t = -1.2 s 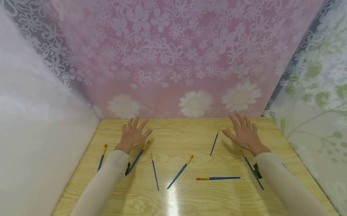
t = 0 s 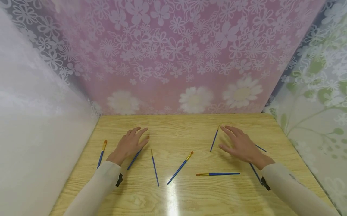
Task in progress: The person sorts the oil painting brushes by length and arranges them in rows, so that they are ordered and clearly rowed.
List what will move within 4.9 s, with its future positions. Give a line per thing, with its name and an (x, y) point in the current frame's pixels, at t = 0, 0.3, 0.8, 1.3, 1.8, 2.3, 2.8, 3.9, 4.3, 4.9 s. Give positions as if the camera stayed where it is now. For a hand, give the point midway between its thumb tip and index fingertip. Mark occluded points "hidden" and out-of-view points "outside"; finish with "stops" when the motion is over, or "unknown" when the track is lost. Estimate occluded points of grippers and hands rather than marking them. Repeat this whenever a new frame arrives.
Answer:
wide blue paintbrush: (138, 154) (138, 154) (138, 154) (138, 154) (138, 152) (138, 152) (141, 145) (155, 136) (159, 134) (162, 133)
left hand: (151, 134) (150, 139) (147, 144) (146, 147) (146, 148) (146, 148) (149, 142) (162, 135) (165, 132) (168, 131)
right hand: (223, 136) (222, 142) (219, 153) (220, 167) (221, 172) stops

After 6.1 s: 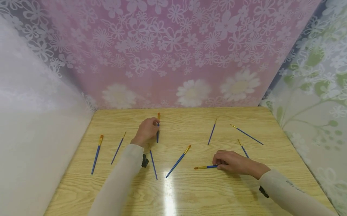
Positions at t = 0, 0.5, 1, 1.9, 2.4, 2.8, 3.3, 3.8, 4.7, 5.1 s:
wide blue paintbrush: (97, 154) (97, 154) (97, 154) (97, 154) (97, 154) (97, 154) (98, 154) (98, 154) (100, 150) (109, 144)
left hand: (163, 125) (151, 129) (141, 132) (117, 133) (108, 137) (105, 142) (106, 144) (107, 146) (111, 142) (118, 137)

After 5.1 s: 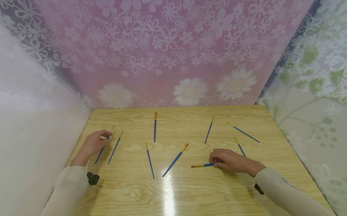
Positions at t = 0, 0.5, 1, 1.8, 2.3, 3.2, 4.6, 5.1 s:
wide blue paintbrush: (105, 144) (120, 139) (131, 136) (146, 132) (156, 128) (162, 126) stops
left hand: (115, 137) (129, 132) (140, 128) (153, 125) (162, 122) (168, 121) (159, 122) (153, 133)

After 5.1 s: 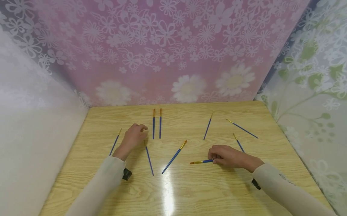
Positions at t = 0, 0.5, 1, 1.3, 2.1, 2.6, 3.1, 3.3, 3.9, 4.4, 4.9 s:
wide blue paintbrush: (212, 161) (212, 160) (212, 161) (212, 161) (212, 162) (212, 163) (212, 161) (210, 159) (201, 150) (189, 136) (181, 124)
left hand: (151, 131) (149, 143) (152, 150) (153, 153) stops
right hand: (215, 161) (215, 161) (215, 161) (215, 161) (214, 162) (212, 161) (212, 159) (211, 156) (202, 146) (191, 135) (182, 124)

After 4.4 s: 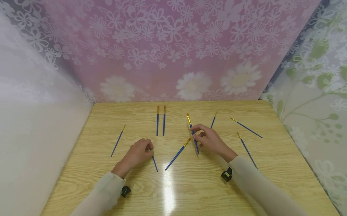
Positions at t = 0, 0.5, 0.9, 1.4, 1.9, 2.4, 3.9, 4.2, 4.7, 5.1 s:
wide blue paintbrush: (193, 134) (185, 122) (181, 120) (174, 120) (172, 119) stops
thin blue paintbrush: (152, 155) (150, 155) (150, 155) (150, 155) (150, 155) (150, 155) (150, 155) (150, 155) (147, 154) (143, 154)
right hand: (195, 133) (187, 122) (182, 119) (176, 119) (173, 119) (172, 119) (198, 118) (210, 120) (229, 116) (240, 118)

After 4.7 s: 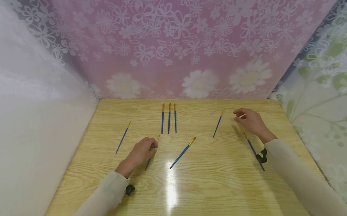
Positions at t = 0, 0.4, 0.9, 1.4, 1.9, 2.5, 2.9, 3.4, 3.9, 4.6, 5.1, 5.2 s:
thin blue paintbrush: (152, 152) (147, 152) (146, 149) (146, 149) (152, 149) (160, 155) stops
left hand: (160, 149) (156, 147) (153, 147) (153, 147) (159, 147) (166, 149) (167, 151) (167, 151) (167, 151) (175, 147) (185, 147) (187, 147)
right hand: (237, 116) (248, 118) (254, 122) stops

